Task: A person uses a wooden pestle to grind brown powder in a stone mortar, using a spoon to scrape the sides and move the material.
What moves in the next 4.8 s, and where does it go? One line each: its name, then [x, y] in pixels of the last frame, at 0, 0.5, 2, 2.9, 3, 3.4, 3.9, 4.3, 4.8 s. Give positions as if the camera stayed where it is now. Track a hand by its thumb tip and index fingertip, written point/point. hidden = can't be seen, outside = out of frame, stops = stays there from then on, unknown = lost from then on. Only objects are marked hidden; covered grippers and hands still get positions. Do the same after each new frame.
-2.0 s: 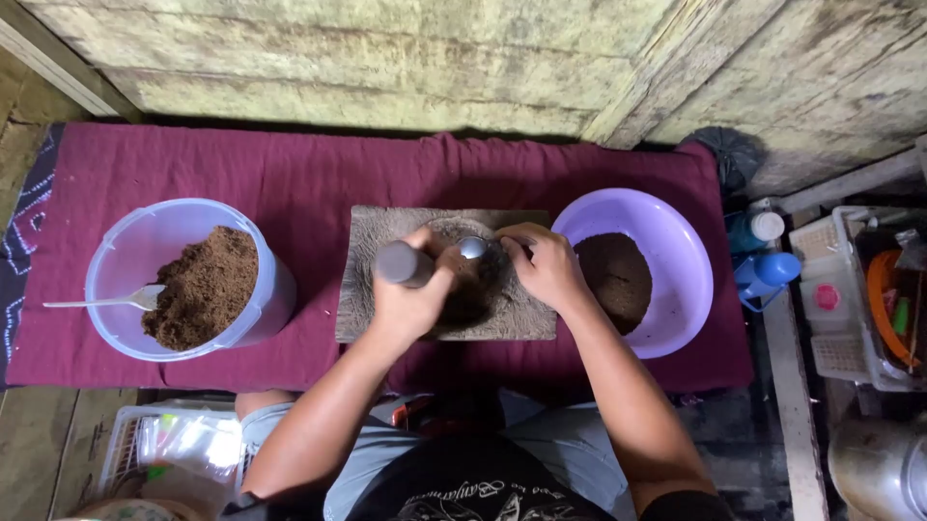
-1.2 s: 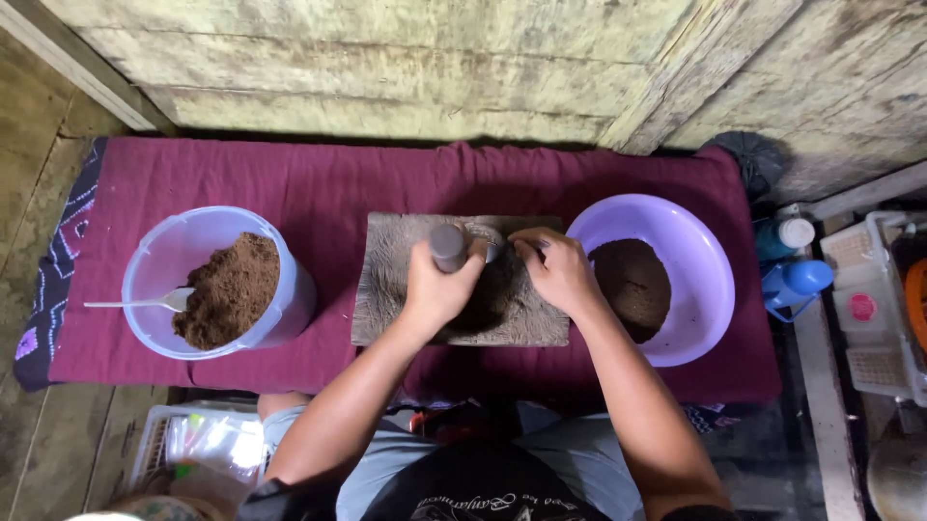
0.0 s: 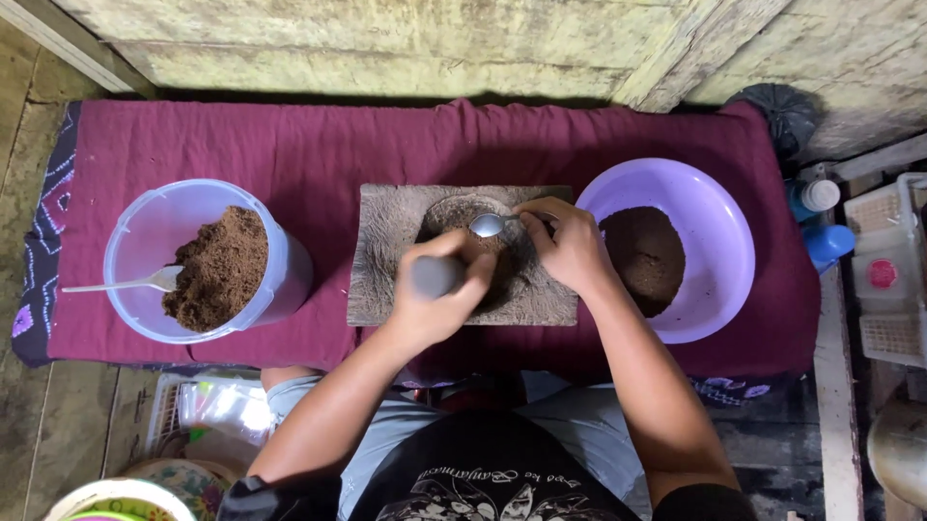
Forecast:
dark wooden pestle: [437, 275] [462, 252] [438, 253] [434, 253] [416, 270] [475, 247] [471, 239] [427, 240] [420, 257]
left hand: [488, 255]/[482, 277] [486, 243]/[479, 256] [478, 238]/[467, 261] [468, 239]/[463, 254] [469, 241]/[464, 266] [507, 239]/[497, 256] [504, 230]/[492, 245] [462, 228]/[456, 243] [457, 239]/[451, 258]

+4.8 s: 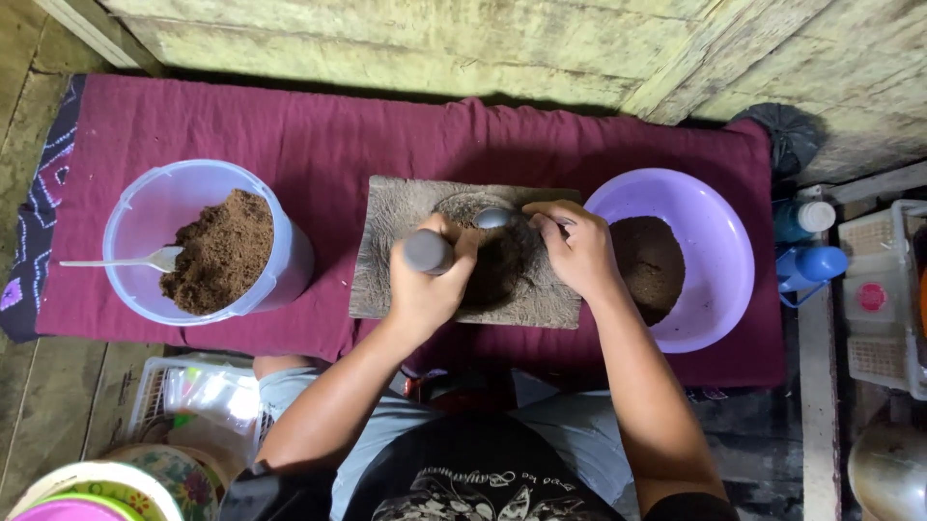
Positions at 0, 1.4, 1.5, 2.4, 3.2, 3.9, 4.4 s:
dark wooden pestle: [430, 252] [476, 251] [456, 273] [455, 254] [456, 215] [452, 222] [445, 236]
left hand: [468, 235]/[461, 254] [520, 237]/[501, 259] [508, 253]/[488, 285] [499, 239]/[488, 265] [489, 207]/[481, 224] [501, 213]/[488, 237] [503, 229]/[488, 251]

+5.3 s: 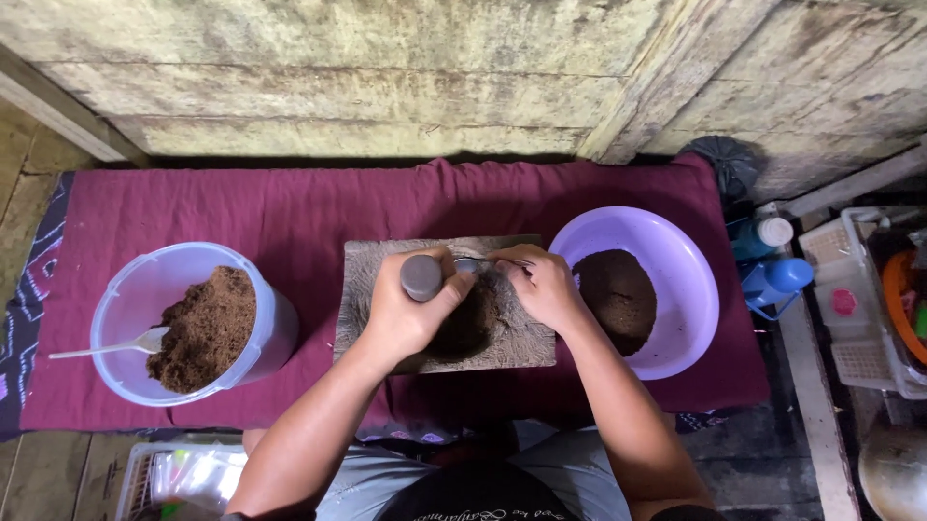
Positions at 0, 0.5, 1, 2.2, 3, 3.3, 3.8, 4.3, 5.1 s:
dark wooden pestle: [423, 278] [388, 305] [385, 320] [427, 285] [424, 297] [446, 280] [401, 260] [368, 246] [360, 244]
metal spoon: [484, 260] [482, 264] [480, 262] [485, 263] [478, 262] [486, 261] [482, 267] [474, 303] [473, 300]
left hand: [468, 277]/[451, 296] [441, 283]/[434, 310] [434, 294]/[421, 329] [459, 271]/[450, 291] [458, 280]/[447, 300] [475, 277]/[463, 292] [437, 263]/[430, 260] [380, 215]/[381, 223] [362, 208]/[363, 216]
right hand: [498, 260]/[489, 256] [499, 261]/[488, 257] [501, 260]/[488, 258] [499, 263]/[489, 258] [497, 265]/[488, 263] [499, 263]/[491, 261] [495, 270]/[486, 265] [488, 318]/[475, 318] [496, 303]/[483, 305]

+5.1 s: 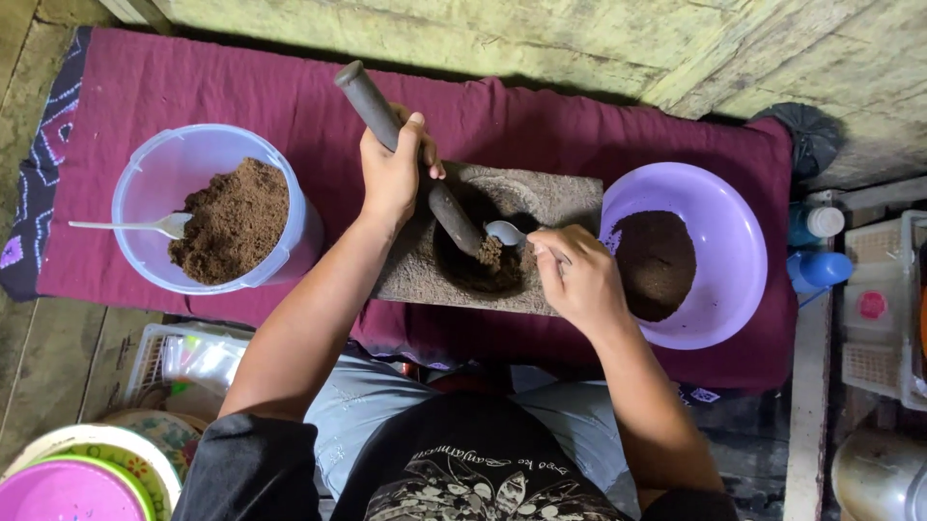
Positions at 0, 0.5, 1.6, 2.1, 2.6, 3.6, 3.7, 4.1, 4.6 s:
dark wooden pestle: [408, 156] [427, 169] [508, 216] [501, 231] [471, 226] [497, 245] [496, 249] [465, 157] [436, 122]
metal spoon: [520, 239] [537, 213] [552, 229] [540, 217] [543, 226] [545, 218] [544, 219] [541, 221] [527, 237]
left hand: [416, 114]/[415, 124] [486, 162]/[478, 179] [530, 213]/[520, 228] [531, 231]/[518, 239] [504, 224]/[497, 236] [550, 243]/[532, 256] [541, 242]/[530, 252] [494, 102]/[484, 113] [428, 47]/[415, 54]
right hand: [545, 246]/[530, 246] [560, 229]/[547, 221] [560, 230]/[545, 229] [560, 228]/[548, 223] [561, 228]/[550, 224] [563, 226]/[555, 222] [562, 228]/[553, 222] [561, 234]/[549, 226] [551, 250]/[539, 241]

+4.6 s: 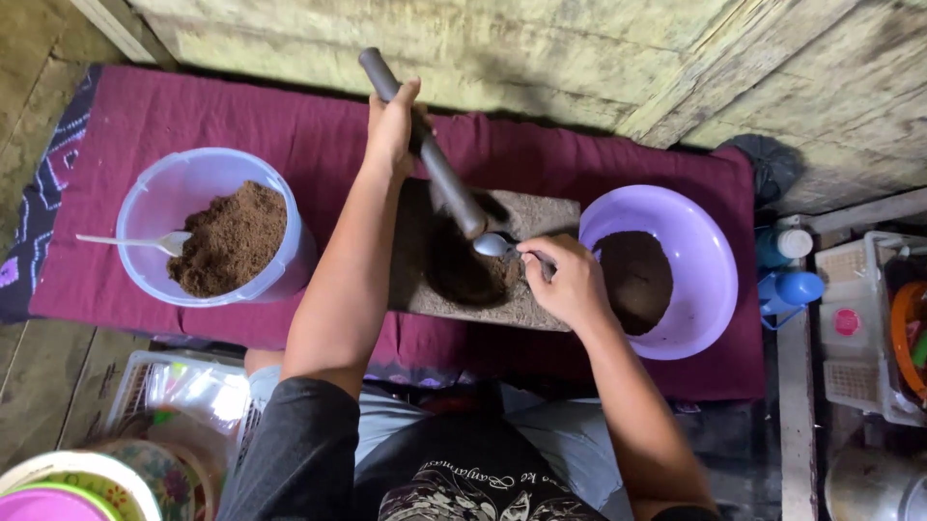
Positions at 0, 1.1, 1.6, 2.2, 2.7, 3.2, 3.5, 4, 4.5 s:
metal spoon: [508, 247] [495, 220] [487, 217] [486, 221] [497, 230] [477, 231] [493, 220] [497, 224] [485, 224]
left hand: [416, 79]/[405, 85] [398, 98]/[391, 94] stops
right hand: [532, 259]/[520, 251] [539, 240]/[522, 218] [540, 238]/[503, 205] [543, 241]/[501, 208] [536, 239]/[505, 213] [520, 237]/[484, 216] [542, 229]/[508, 202] [545, 234]/[508, 206] [536, 225]/[491, 206]

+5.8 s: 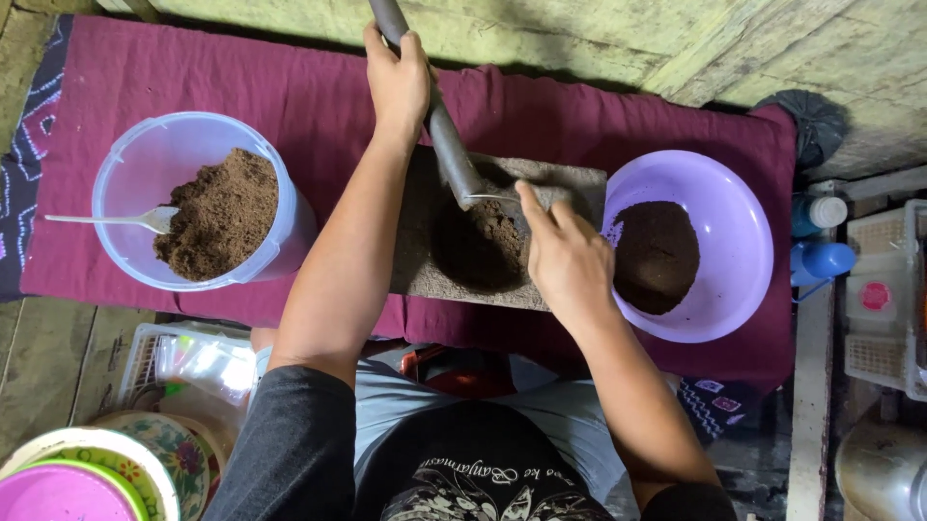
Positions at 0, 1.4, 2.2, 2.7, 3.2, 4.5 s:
metal spoon: [498, 197] [497, 209] [511, 210] [511, 205] [507, 206] [536, 196]
left hand: [409, 38]/[401, 23] [416, 39]/[382, 18] [416, 42]/[395, 25] [417, 40]/[402, 26] [418, 40]/[394, 21] [410, 12]/[395, 12]
right hand: [537, 226]/[523, 182] [540, 231]/[516, 193] [536, 211]/[528, 201] [537, 205]/[527, 199] [533, 205]/[520, 205] [577, 230]/[565, 208]

